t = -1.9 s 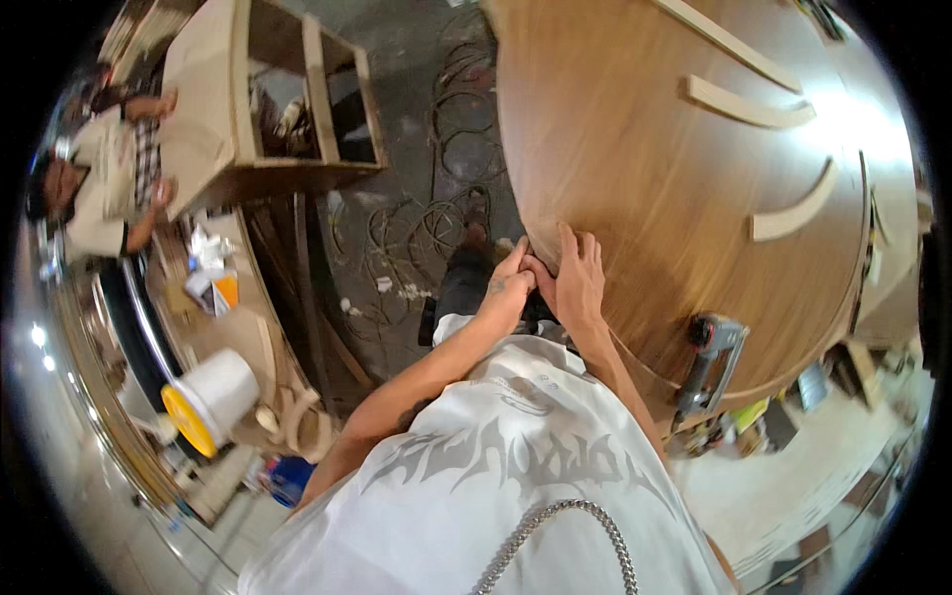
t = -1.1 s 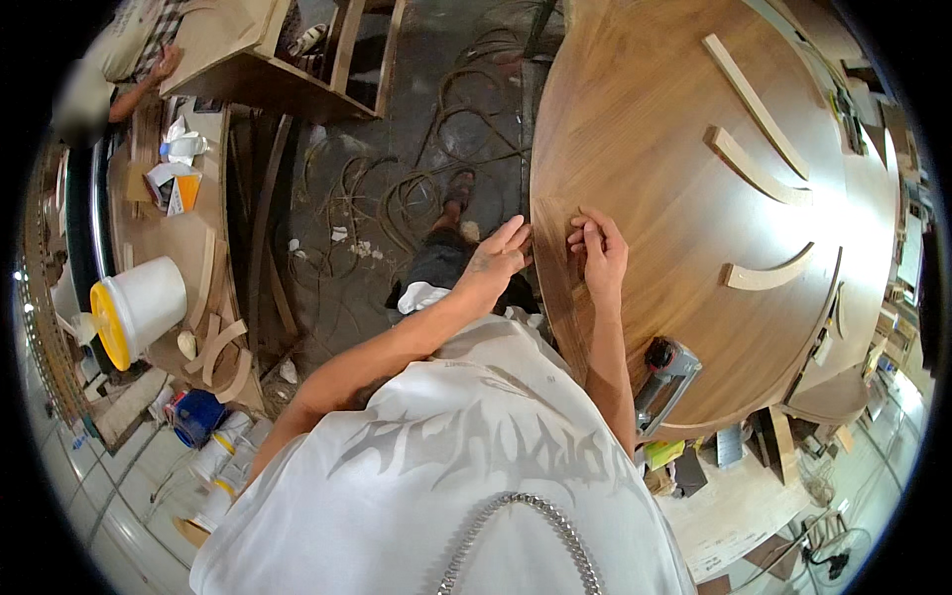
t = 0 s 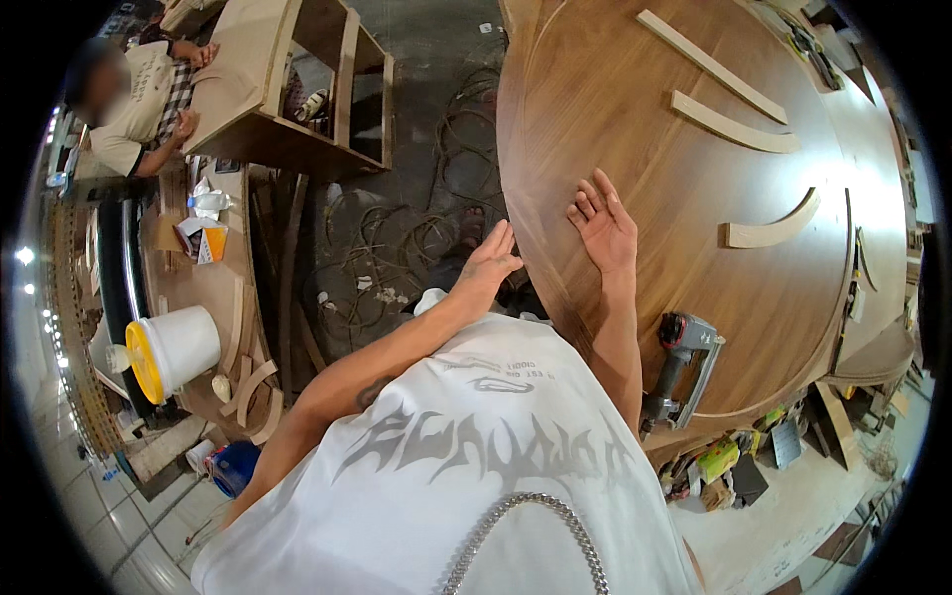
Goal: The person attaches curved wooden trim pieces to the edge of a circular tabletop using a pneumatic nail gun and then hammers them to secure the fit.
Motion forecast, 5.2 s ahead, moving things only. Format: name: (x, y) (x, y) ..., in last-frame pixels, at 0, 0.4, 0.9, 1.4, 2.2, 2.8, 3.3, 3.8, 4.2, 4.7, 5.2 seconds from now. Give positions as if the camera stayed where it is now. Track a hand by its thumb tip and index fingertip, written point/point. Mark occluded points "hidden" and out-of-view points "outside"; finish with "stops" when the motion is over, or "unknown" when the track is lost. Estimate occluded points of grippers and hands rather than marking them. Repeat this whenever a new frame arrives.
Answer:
curved dark walnut trim piece: (553, 290) (553, 290) (553, 290) (553, 290) (553, 277) (551, 274) (548, 274) (552, 275) (555, 280) (554, 272) (540, 208)
left hand: (517, 260)/(504, 224) (521, 258)/(504, 225) (511, 248)/(500, 233) (524, 252)/(526, 233) (536, 234)/(507, 200) (530, 233)/(505, 196) (530, 234)/(504, 194) (530, 230)/(507, 189) (536, 230)/(512, 189) (527, 184)/(501, 162) (523, 81)/(503, 67)
right hand: (614, 195)/(597, 173) (616, 197)/(599, 173) (618, 197)/(601, 173) (618, 196)/(603, 171) (581, 199)/(569, 178) (550, 215)/(547, 183) (552, 212)/(550, 184) (556, 212)/(552, 183) (563, 216)/(560, 186) (560, 212)/(573, 192) (513, 203)/(552, 185)

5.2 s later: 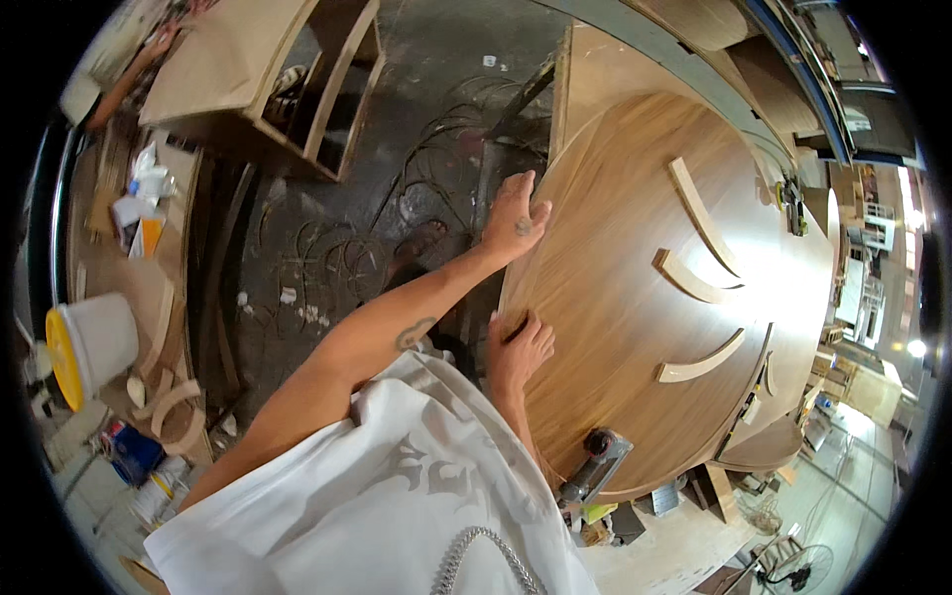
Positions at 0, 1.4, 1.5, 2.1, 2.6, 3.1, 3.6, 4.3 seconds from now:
curved dark walnut trim piece: (513, 324) (508, 361) (509, 356) (520, 413) stops
left hand: (547, 204)/(529, 173) (571, 185)/(555, 168) (560, 189)/(546, 166) (390, 291)/(382, 278) (455, 389)/(456, 374) (495, 494)/(500, 481) (528, 537)/(537, 533) (590, 492)/(610, 481)
right hand: (494, 318)/(534, 311) (491, 341)/(529, 334) (493, 339)/(532, 331) (462, 422)/(510, 421) (451, 423)/(489, 426) (353, 462)/(353, 457) (323, 474)/(322, 469) (468, 531)/(465, 527)

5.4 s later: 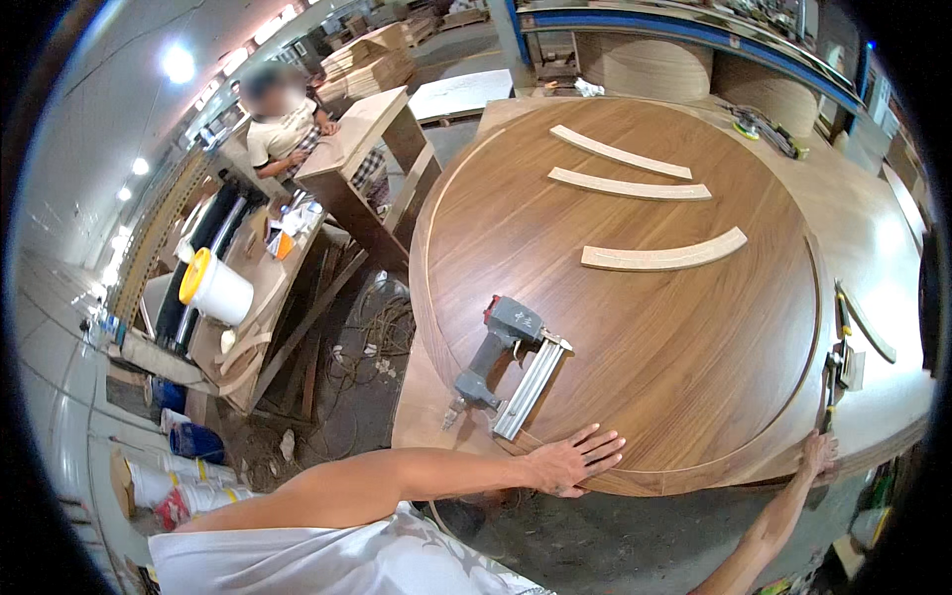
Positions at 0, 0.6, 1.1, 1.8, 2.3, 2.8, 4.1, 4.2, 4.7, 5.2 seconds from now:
hammer with black and yellow handle: (830, 402) (820, 466) (482, 274) (491, 254) (500, 256) (504, 254) (501, 259) (501, 258) (500, 255) (494, 261)
curved dark walnut trim piece: (440, 357) (440, 357) (440, 357) (510, 298) (506, 297) (502, 290) (487, 278) (481, 274) (477, 265) (477, 265)
left hand: (605, 506)/(646, 466) (622, 501)/(649, 470) (480, 254)/(473, 244) (486, 253)/(487, 247) (484, 253)/(489, 251) (483, 252)/(487, 250) (478, 249)/(484, 250) stops
right hand: (847, 461)/(857, 466) (800, 488)/(793, 479) (503, 292)/(513, 296) (496, 252)/(528, 250) (503, 250)/(533, 249) (502, 254)/(531, 251) (498, 255)/(524, 252) (498, 257)/(524, 253) (493, 256)/(518, 252) (490, 257)/(514, 252)

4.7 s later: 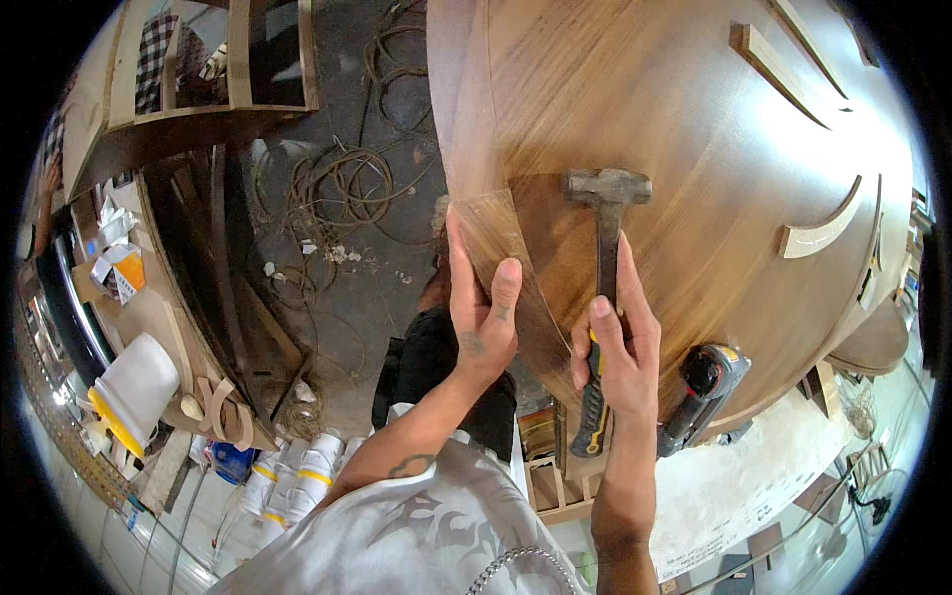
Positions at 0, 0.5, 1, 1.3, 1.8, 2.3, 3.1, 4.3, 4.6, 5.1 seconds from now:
hammer with black and yellow handle: (604, 297) (581, 300) (582, 298) (644, 274) (651, 245) (662, 268) stops
curved dark walnut trim piece: (528, 305) (528, 307) (526, 310) (524, 319) (530, 321) (539, 331) (536, 341) stops
left hand: (510, 263)/(457, 208) (508, 264)/(461, 211) (506, 263)/(461, 208) (516, 313)/(478, 253) (530, 368)/(501, 307) (553, 398)/(517, 337) (489, 285)/(458, 243) (455, 224)/(421, 180) (457, 227)/(420, 178) (450, 211)/(415, 164)
right hand: (590, 305)/(605, 243) (581, 307)/(596, 243) (575, 312)/(584, 244) (635, 275)/(653, 237) (593, 197)/(594, 154) (592, 190)/(592, 146) (571, 187)/(573, 141) (564, 197)/(562, 146) (566, 193)/(547, 146) (566, 192)/(552, 146)

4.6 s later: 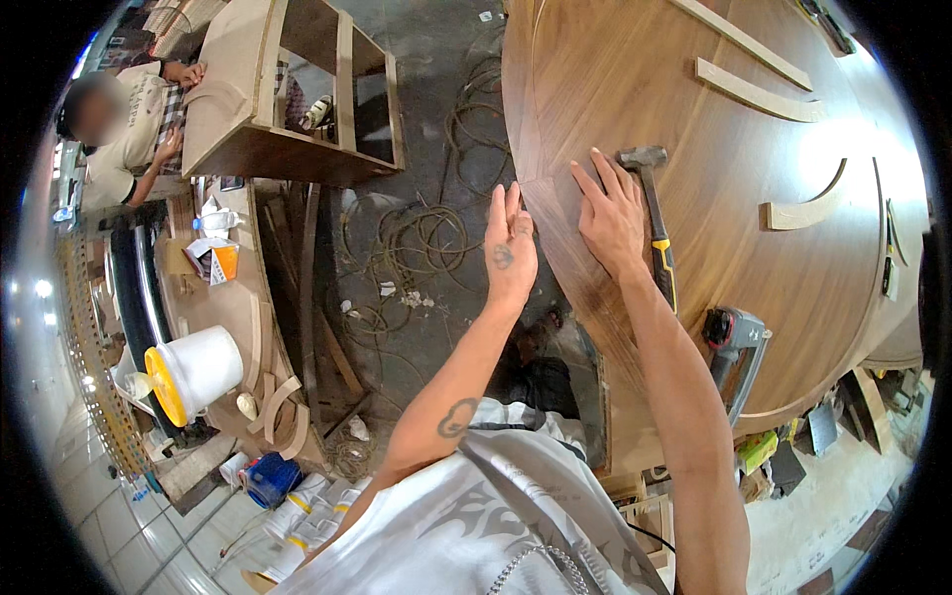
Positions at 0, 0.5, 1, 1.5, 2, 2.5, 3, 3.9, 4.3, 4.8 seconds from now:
curved dark walnut trim piece: (577, 280) (577, 280) (577, 280) (577, 280) (577, 280) (577, 280) (589, 302) (590, 297) (577, 284) (579, 279)
left hand: (522, 214)/(498, 189) (518, 202)/(495, 180) (512, 199)/(498, 182) (512, 187)/(501, 173) (449, 281)/(448, 265) (503, 200)/(547, 164) (511, 188)/(560, 178) (514, 175)/(554, 176) (505, 183)/(554, 173) (506, 175)/(549, 166)
right hand: (593, 197)/(577, 164) (594, 197)/(580, 164) (598, 194)/(584, 163) (603, 190)/(588, 159) (590, 189)/(579, 161) (604, 211)/(600, 182) (528, 226)/(571, 208) (562, 239)/(590, 236) (591, 261)/(620, 255) (518, 207)/(559, 195)

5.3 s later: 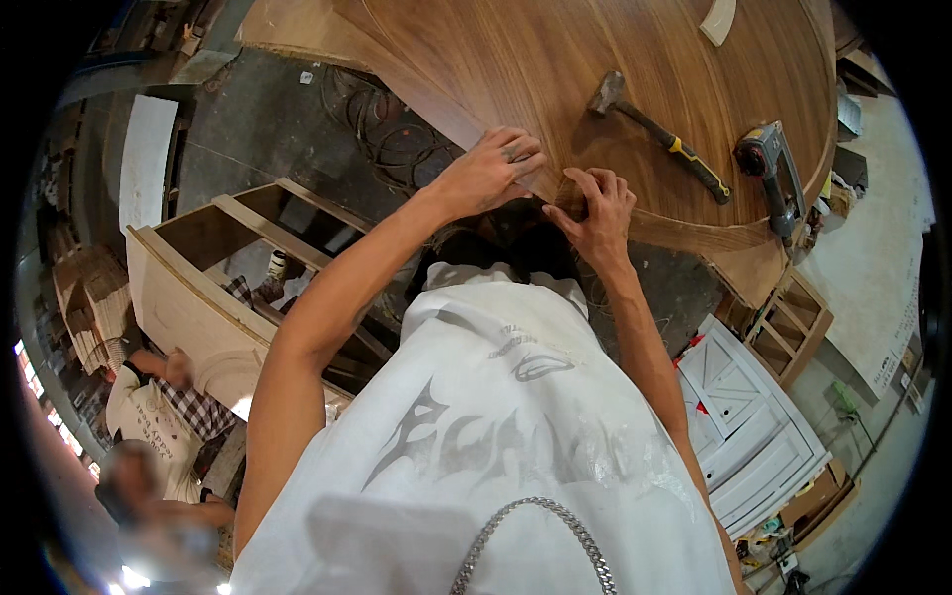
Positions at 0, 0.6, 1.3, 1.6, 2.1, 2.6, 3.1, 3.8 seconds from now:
gray pneumatic nail gun: (772, 176) (772, 176) (772, 176) (772, 176) (772, 176) (772, 176) (767, 156) (771, 198)
curved dark walnut trim piece: (640, 228) (635, 224) (631, 225) (632, 225) (636, 228) (640, 229) (628, 225) (621, 221)
left hand: (521, 194)/(544, 162) (524, 190)/(547, 158) (525, 189)/(547, 159) (526, 191)/(547, 157) (527, 187)/(548, 157) (537, 191)/(553, 162) (533, 191)/(555, 155) (542, 180)/(546, 160)
right hand: (548, 211)/(568, 172) (554, 213)/(570, 174) (555, 205)/(572, 171) (552, 204)/(572, 172) (553, 202)/(573, 170) (557, 208)/(573, 175) (763, 174)/(791, 153) (781, 198)/(778, 175)

